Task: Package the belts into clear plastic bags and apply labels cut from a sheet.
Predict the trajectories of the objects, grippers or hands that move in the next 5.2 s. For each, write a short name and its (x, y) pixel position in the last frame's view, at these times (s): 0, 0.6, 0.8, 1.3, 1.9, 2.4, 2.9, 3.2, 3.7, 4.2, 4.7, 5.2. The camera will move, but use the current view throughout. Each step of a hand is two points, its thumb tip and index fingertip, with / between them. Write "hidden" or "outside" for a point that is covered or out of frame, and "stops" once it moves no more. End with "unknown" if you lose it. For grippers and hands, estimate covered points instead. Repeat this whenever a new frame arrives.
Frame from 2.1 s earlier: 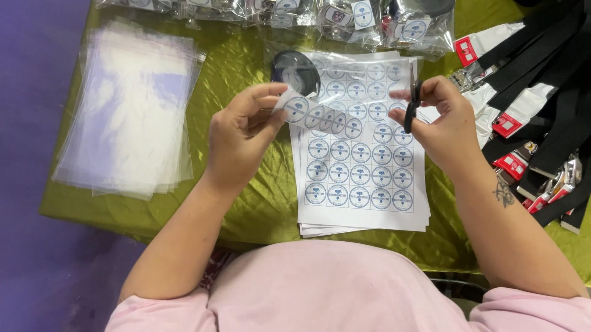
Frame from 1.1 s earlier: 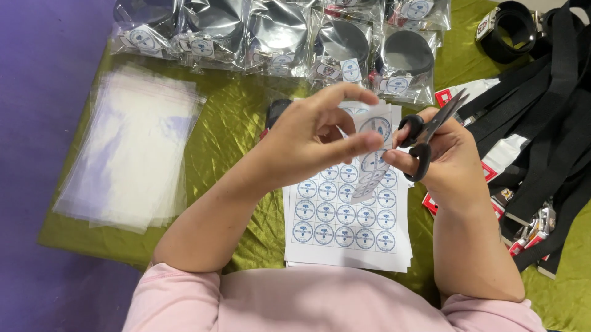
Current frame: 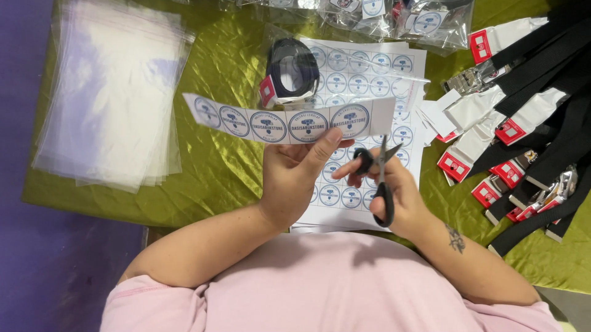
black-handled scissors: (381, 171) (361, 178) (361, 176) (361, 175) (358, 178) (362, 171) (366, 170) (365, 169) (371, 164) (414, 152) (364, 175) (364, 177)
strip of round blue logo labels: (286, 124) (292, 145) (292, 145) (291, 148) (287, 150) (288, 146) (290, 144) (290, 143) (285, 144) (318, 148) (311, 129) (317, 138)
left hand: (338, 139)/(326, 107) (335, 153)/(346, 155) (335, 155)/(343, 155) (335, 158)/(344, 162) (338, 160)/(339, 142) (335, 165)/(335, 145) (335, 167)/(335, 153) (337, 165)/(338, 149) (340, 158)/(342, 145) (358, 153)/(360, 155) (349, 144)/(344, 131) (363, 145)/(357, 170)
right hand: (378, 211)/(355, 168) (354, 209)/(332, 180) (354, 207)/(333, 180) (352, 208)/(333, 182) (343, 197)/(338, 190) (348, 191)/(346, 184) (351, 188)/(349, 182) (349, 185)/(348, 184) (357, 180)/(354, 180) (379, 159)/(391, 172) (355, 204)/(334, 177) (352, 202)/(336, 178)

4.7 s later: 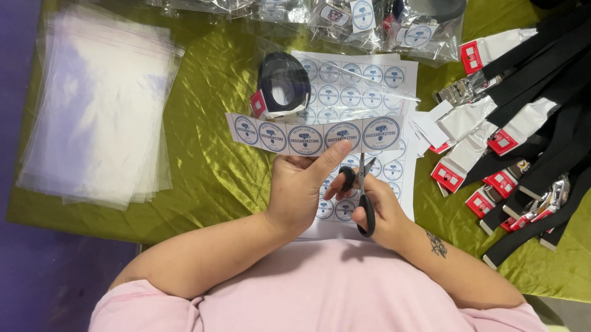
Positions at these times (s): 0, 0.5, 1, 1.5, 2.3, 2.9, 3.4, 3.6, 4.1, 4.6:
black-handled scissors: (361, 184) (360, 186) (360, 186) (357, 183) (359, 181) (358, 178) (353, 167) (353, 169) (352, 181) (352, 181)
strip of round blue logo labels: (307, 138) (312, 149) (313, 150) (309, 150) (312, 152) (310, 151) (248, 131) (279, 144) (303, 165) (303, 165)
single round blue logo label: hidden hidden hidden hidden hidden (380, 153) (317, 125) (339, 151) (433, 105) (348, 98)
left hand: (346, 153)/(340, 140) (359, 154)/(354, 179) (357, 156)/(352, 181) (348, 154)/(346, 159) (355, 159)/(348, 188) (353, 160)/(347, 191) (300, 128)/(297, 126) (326, 153)/(321, 161) (348, 212)/(361, 201) (262, 142)/(245, 93)
right hand: (352, 214)/(331, 185) (350, 212)/(333, 187) (349, 210)/(332, 186) (346, 204)/(337, 195) (347, 197)/(343, 195) (347, 193)/(341, 199) (368, 179)/(367, 164) (360, 169)/(365, 159) (448, 111)/(446, 109) (355, 99)/(351, 93)

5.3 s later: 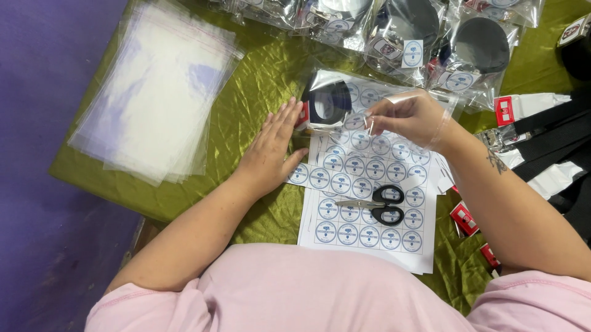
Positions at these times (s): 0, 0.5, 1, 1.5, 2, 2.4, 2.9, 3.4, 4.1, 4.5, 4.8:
clear bag with a coiled black belt: (329, 103) (329, 101) (329, 101) (330, 100) (333, 101) (348, 102) (357, 104) (358, 108) (386, 109) (368, 115) (376, 112)
single round blue logo label: (356, 122) (335, 132) (335, 133) (331, 131) (323, 138) hidden hidden hidden hidden hidden hidden
left hand: (308, 151)/(302, 104) (306, 146)/(303, 104) (281, 138)/(302, 103) (319, 149)/(318, 103) (325, 148)/(331, 110) (335, 150)/(330, 104) (378, 65)/(387, 64) (382, 61)/(379, 68) (340, 68)/(343, 74) (330, 73)/(335, 76) (338, 76)/(336, 76)
right hand: (372, 123)/(368, 122) (348, 139)/(348, 137) (350, 140)/(345, 131) (344, 136)/(341, 127) (342, 137)/(330, 133) (464, 108)/(444, 93) (429, 179)/(433, 156) (400, 158)/(397, 139) (471, 86)/(473, 85) (410, 115)/(415, 110) (421, 112)/(426, 109)

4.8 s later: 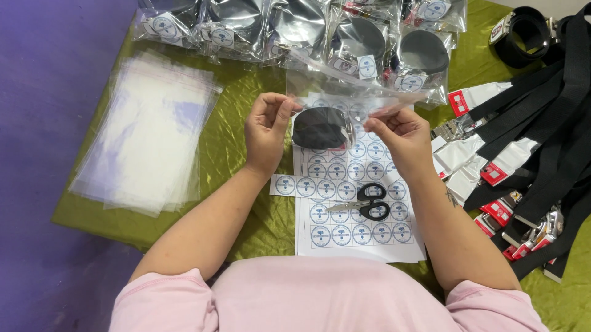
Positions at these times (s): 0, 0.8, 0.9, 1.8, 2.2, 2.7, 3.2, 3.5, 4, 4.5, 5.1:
clear bag with a coiled black belt: (324, 126) (318, 130) (318, 130) (329, 126) (338, 114) (338, 115) (333, 108) (289, 60) outside outside outside
left hand: (288, 101)/(287, 101) (283, 99)/(284, 109) (283, 99)/(281, 113) (289, 107)/(275, 81) (322, 124)/(321, 110) (320, 122)/(309, 119) (320, 125)/(306, 107) (266, 83)/(251, 58) outside outside outside
right hand: (367, 121)/(371, 118) (375, 117)/(382, 112) (375, 118)/(385, 107) (353, 139)/(362, 106) (369, 125)/(359, 115) (355, 130)/(349, 123) (349, 131)/(348, 115) (349, 133)/(342, 114) (344, 136)/(336, 122) stops

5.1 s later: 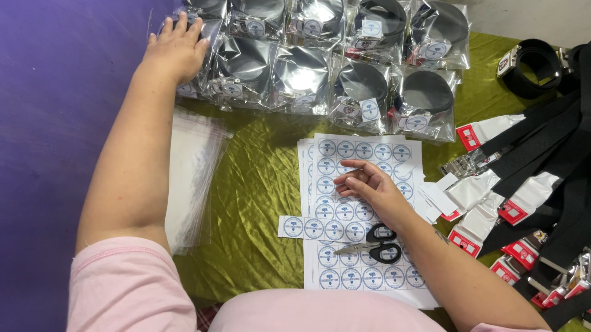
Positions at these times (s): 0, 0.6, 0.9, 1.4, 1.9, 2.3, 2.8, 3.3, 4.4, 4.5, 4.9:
black belt with metal buckle and red tag: (555, 172) (555, 172) (555, 172) (555, 172) (555, 172) (555, 172) (589, 153) hidden (484, 105) (482, 105) (476, 103)
left hand: (204, 38)/(198, 17) (286, 95)/(283, 57) (378, 246)/(383, 243) outside outside (458, 311)/(475, 312) (388, 219)/(390, 181) (374, 204)/(376, 157) (372, 251)/(389, 197) (360, 238)/(378, 197) (348, 215)/(366, 189)
right hand: (348, 180)/(342, 164) (348, 180)/(342, 166) (352, 176)/(348, 163) (357, 177)/(353, 167) (360, 179)/(354, 170) (450, 151)/(444, 140) (582, 154)/outside unknown

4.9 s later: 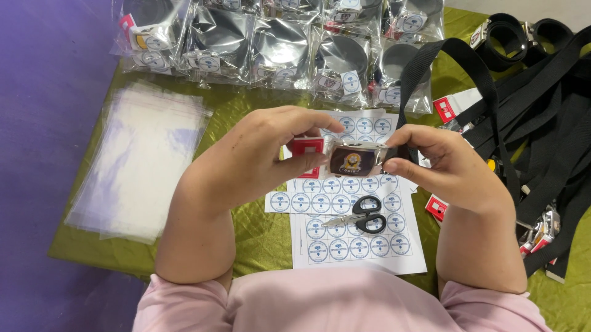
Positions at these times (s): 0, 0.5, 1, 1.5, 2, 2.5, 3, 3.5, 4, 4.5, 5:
black belt with metal buckle and red tag: (439, 46) (396, 166) (390, 139) (378, 155) (366, 167) (355, 145) (361, 173) (337, 150) (351, 164) (339, 148) (343, 142)
left hand: (325, 157)/(341, 130) (300, 166)/(301, 148) (265, 139)/(264, 123) (304, 162)/(338, 128) (341, 164)/(334, 157) (283, 132)/(285, 126) (342, 173)/(336, 171) (261, 139)/(259, 143) (320, 157)/(303, 160) (261, 136)/(263, 138) (275, 137)/(273, 136)
right hand: (387, 167)/(384, 155) (412, 175)/(416, 168) (469, 149)/(471, 151) (413, 158)/(419, 157) (389, 175)/(397, 169) (441, 151)/(447, 156) (387, 179)/(396, 177) (418, 168)/(422, 162) (409, 176)/(418, 169) (438, 162)/(432, 148) (440, 173)/(434, 148)

